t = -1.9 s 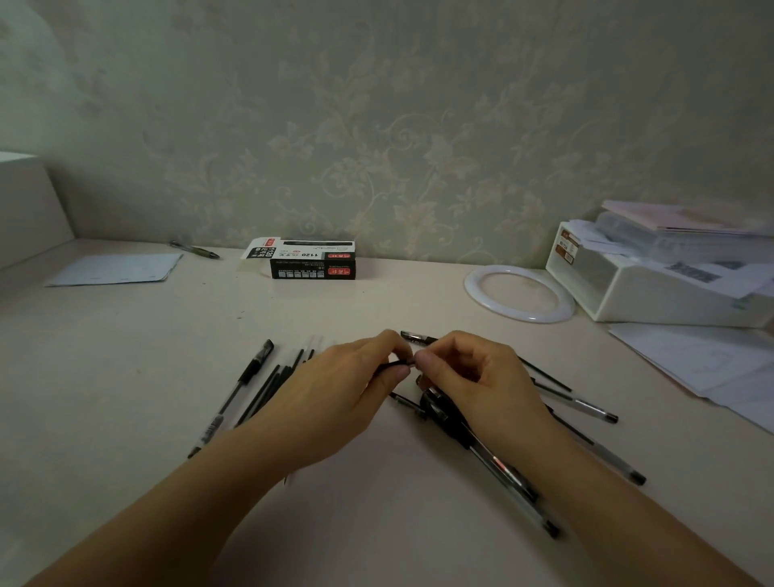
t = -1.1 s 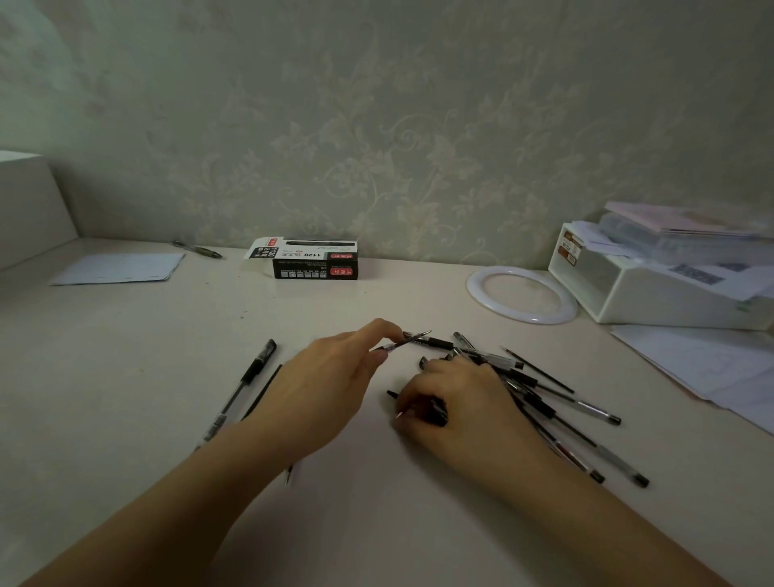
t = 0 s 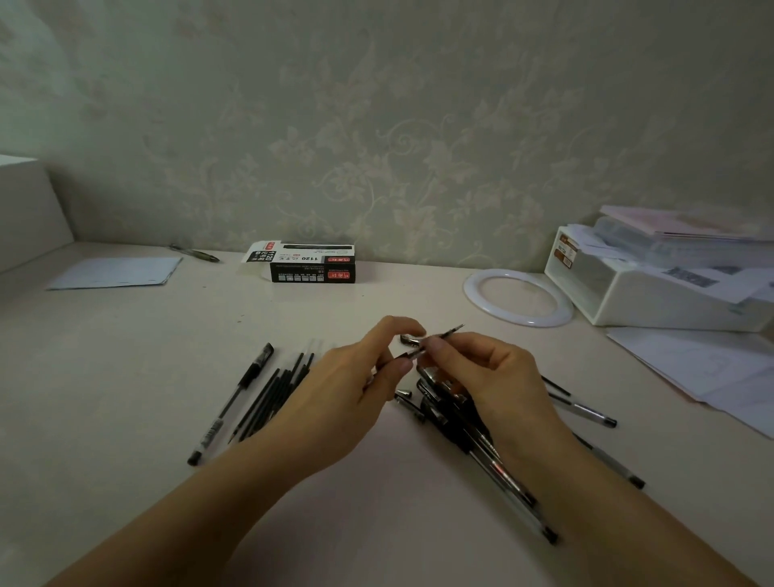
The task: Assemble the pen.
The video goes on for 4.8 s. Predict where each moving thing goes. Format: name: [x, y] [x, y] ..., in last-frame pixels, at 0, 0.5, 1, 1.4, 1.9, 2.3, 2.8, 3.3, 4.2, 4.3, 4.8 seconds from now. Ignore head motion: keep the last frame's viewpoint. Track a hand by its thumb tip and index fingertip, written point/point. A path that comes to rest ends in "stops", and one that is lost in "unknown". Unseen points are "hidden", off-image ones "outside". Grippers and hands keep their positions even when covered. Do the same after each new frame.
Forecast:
clear gel pen with black grip: [375, 373] [291, 362] [309, 376] [320, 370] [356, 362] [357, 374] [359, 369] [356, 365] [358, 373] [359, 376] [359, 382]
silver pen tip cone: [404, 393] [404, 393] [404, 393] [404, 393] [404, 393] [404, 393] [404, 393] [410, 375] [419, 344] [422, 340] [410, 362]
thin pen refill: [429, 343] [516, 344] hidden hidden hidden hidden hidden hidden hidden hidden hidden
thin pen refill: hidden [321, 392] [326, 386] [332, 368] [488, 332] [472, 324] [422, 324] [397, 338] hidden hidden hidden
left hand: [410, 358]/[428, 332] [317, 358]/[299, 368] [328, 377]/[308, 381] [330, 360]/[312, 374] [395, 343]/[410, 338] [397, 352]/[415, 353] [394, 346]/[403, 342] [386, 346]/[397, 344] [394, 355]/[409, 353] [396, 358]/[412, 357] [402, 368]/[406, 366]
right hand: [433, 336]/[421, 340] [514, 337]/[510, 343] [511, 331]/[506, 338] [456, 337]/[453, 331] [467, 321]/[461, 321] [465, 319]/[446, 329] [402, 358]/[401, 353] [400, 371]/[387, 365] [427, 338]/[424, 334] [429, 334]/[427, 331] [409, 359]/[412, 352]

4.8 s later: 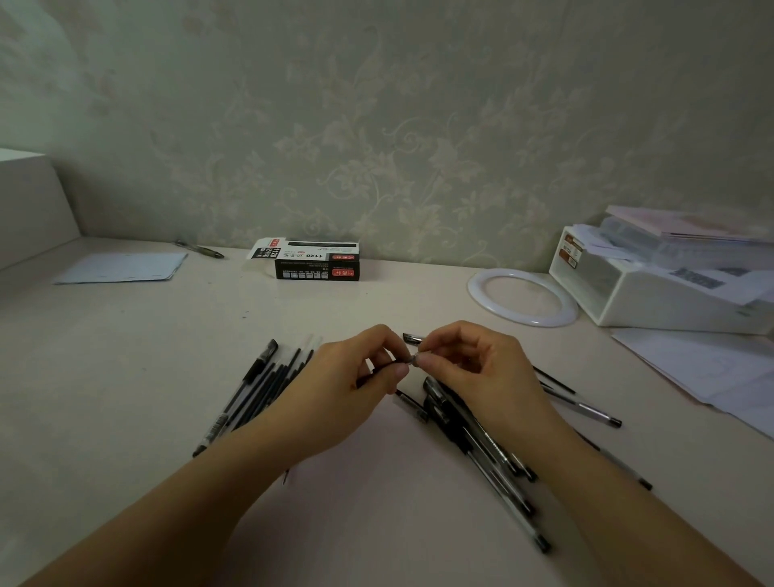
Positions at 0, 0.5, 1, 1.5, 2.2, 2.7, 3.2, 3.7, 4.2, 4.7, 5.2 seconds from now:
clear gel pen with black grip: [364, 379] [365, 375] [366, 379] [365, 374] [355, 362] [345, 361] [353, 375] [361, 375] [286, 315] [233, 400] [236, 399]
black pen cap: [412, 405] [412, 405] [412, 405] [412, 405] [412, 405] [435, 349] [422, 367] [426, 367] [308, 297] [267, 350] [269, 350]
silver pen tip cone: [415, 359] [415, 365] [416, 370] [411, 362] [405, 352] [400, 351] hidden hidden hidden hidden hidden
clear gel pen with black grip: [484, 473] [484, 473] [484, 473] [484, 473] [484, 473] [484, 473] [484, 473] [484, 473] [484, 473] [497, 481] [411, 403]
black pen cap: [438, 413] [438, 413] [438, 413] [438, 413] [438, 413] [438, 413] [438, 413] [438, 413] [438, 413] [427, 403] [441, 336]
left hand: [406, 365]/[411, 364] [410, 372]/[417, 367] [417, 376]/[420, 370] [411, 371]/[416, 366] [391, 353]/[404, 347] [381, 353]/[394, 348] [400, 371]/[401, 370] [405, 368]/[406, 369] [300, 304]/[295, 306] [238, 347]/[232, 355] [423, 347]/[424, 370]
right hand: [414, 356]/[417, 350] [411, 352]/[413, 366] [415, 353]/[418, 380] [413, 352]/[413, 370] [410, 357]/[412, 367] [428, 354]/[417, 339] [412, 371]/[409, 364] [415, 373]/[412, 365] [428, 364]/[448, 367] [421, 396]/[438, 407] [434, 320]/[432, 347]

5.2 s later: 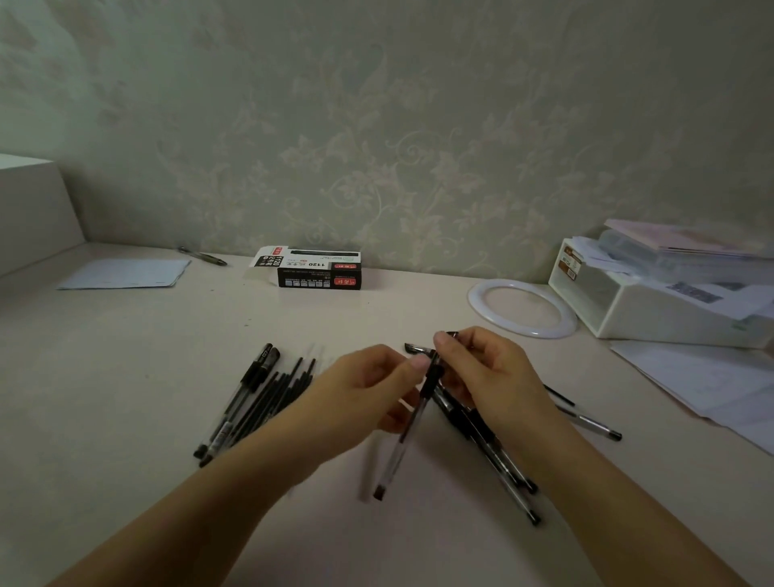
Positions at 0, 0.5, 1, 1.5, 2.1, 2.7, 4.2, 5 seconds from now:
clear gel pen with black grip: [415, 415] [386, 379] [362, 358] [369, 383] [379, 384] [377, 381] [370, 374] [367, 364]
black pen cap: [444, 349] [422, 366] [438, 365] [413, 410] [418, 420] stops
silver pen tip cone: hidden hidden [393, 338] [410, 373] [419, 380] [418, 377] [416, 404] [416, 404]
thin pen refill: hidden hidden hidden hidden hidden hidden [415, 361] [524, 347]
left hand: [426, 359]/[426, 381] [421, 373]/[415, 397] [392, 351]/[369, 359] [397, 378]/[389, 379] [412, 375]/[415, 387] [411, 371]/[412, 383] [399, 362]/[401, 371] [396, 353]/[393, 361]
right hand: [436, 332]/[434, 358] [419, 356]/[417, 369] [438, 365]/[444, 360] [415, 401]/[418, 392] [420, 377]/[418, 385] [416, 377]/[418, 361] [424, 378]/[416, 368] [551, 305]/[545, 307]

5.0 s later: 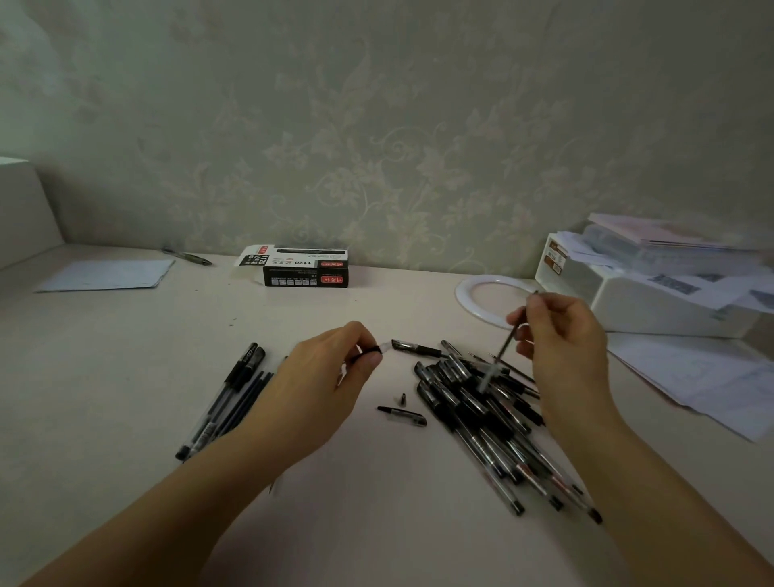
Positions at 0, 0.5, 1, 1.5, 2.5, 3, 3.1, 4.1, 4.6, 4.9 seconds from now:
clear gel pen with black grip: [351, 359] [304, 359] [305, 378] [326, 363] [350, 366] [352, 371] [351, 371] [346, 365] [344, 343] [348, 370]
silver pen tip cone: [402, 399] [402, 399] [402, 399] [402, 399] [402, 399] [402, 399] [402, 399] [402, 399] [406, 366] [410, 346]
thin pen refill: [508, 340] [500, 360] hidden hidden hidden hidden hidden hidden hidden hidden
thin pen refill: hidden hidden [323, 394] [362, 364] [453, 331] [459, 326] [459, 326] [420, 317] [380, 313] hidden
left hand: [380, 349]/[377, 357] [332, 350]/[319, 357] [332, 382]/[310, 384] [352, 362]/[338, 377] [382, 352]/[395, 357] [384, 355]/[399, 357] [386, 356]/[402, 355] [380, 346]/[392, 335] [367, 329]/[385, 310] [379, 357]/[400, 350]
right hand: [534, 298]/[528, 300] [498, 352]/[492, 357] [487, 336]/[481, 340] [408, 375]/[402, 349] [444, 322]/[421, 336] [450, 318]/[426, 334] [451, 318]/[427, 334] [402, 373]/[393, 370] [410, 364]/[400, 363] [421, 340]/[412, 337]

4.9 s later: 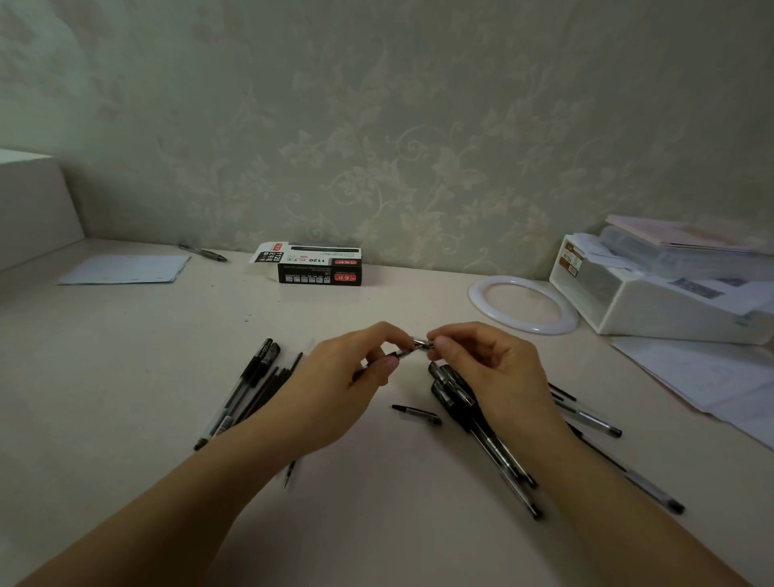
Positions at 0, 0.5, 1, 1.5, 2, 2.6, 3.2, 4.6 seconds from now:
black pen cap: [417, 414] [417, 414] [417, 414] [417, 414] [417, 414] [417, 414] [435, 373] [432, 372]
silver pen tip cone: [427, 345] [412, 365] [416, 369] [421, 373] [417, 372] [408, 367] [399, 362] hidden
left hand: [395, 355]/[416, 349] [406, 371]/[409, 363] [408, 370]/[417, 377] [415, 379]/[416, 377] [412, 375]/[415, 375] [414, 374]/[417, 376] [387, 364]/[391, 363] [403, 370]/[398, 376]
right hand: [438, 339]/[429, 336] [417, 370]/[410, 360] [416, 368]/[414, 368] [423, 353]/[426, 390] [418, 358]/[417, 377] [424, 361]/[422, 382] [423, 374]/[422, 373] [426, 380]/[421, 371]

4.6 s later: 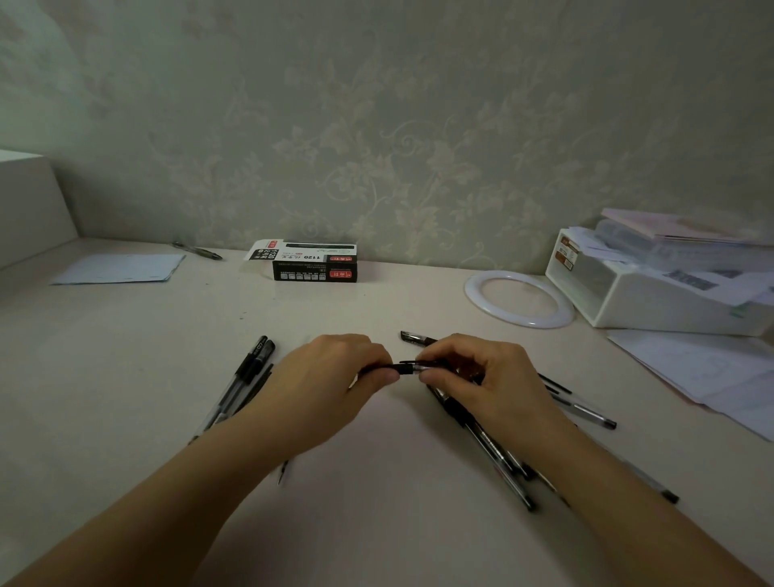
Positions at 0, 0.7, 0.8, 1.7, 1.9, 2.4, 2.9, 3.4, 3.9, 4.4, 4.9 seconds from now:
clear gel pen with black grip: [359, 374] [324, 314] [272, 313] hidden hidden [214, 386] stops
black pen cap: [426, 367] [364, 291] [303, 291] hidden hidden [243, 341] stops
clear gel pen with black grip: [479, 443] [479, 443] [479, 443] [483, 453] [482, 451] [417, 398] [414, 365] [399, 376] [378, 357] [376, 379] [393, 364]
black pen cap: hidden [436, 389] [436, 389] [429, 387] [425, 388] [453, 334] [456, 356] [436, 374] [431, 371] [418, 412] [424, 410]
left hand: [397, 364]/[393, 371] [339, 307]/[334, 306] [281, 303]/[272, 308] [247, 344]/[229, 354] [268, 326]/[234, 322] [423, 341]/[426, 363] [436, 362]/[422, 373] [421, 378]/[384, 387] [401, 356]/[378, 359] [402, 373]/[396, 376] [416, 365]/[415, 366]
right hand: [421, 375]/[416, 366] [427, 359]/[435, 339] [437, 359]/[451, 357] [422, 384]/[446, 394] [424, 385]/[445, 403] [431, 331]/[426, 354] [436, 356]/[425, 366] [423, 369]/[413, 382] [436, 372]/[424, 356] [413, 395]/[407, 380] [425, 367]/[421, 384]

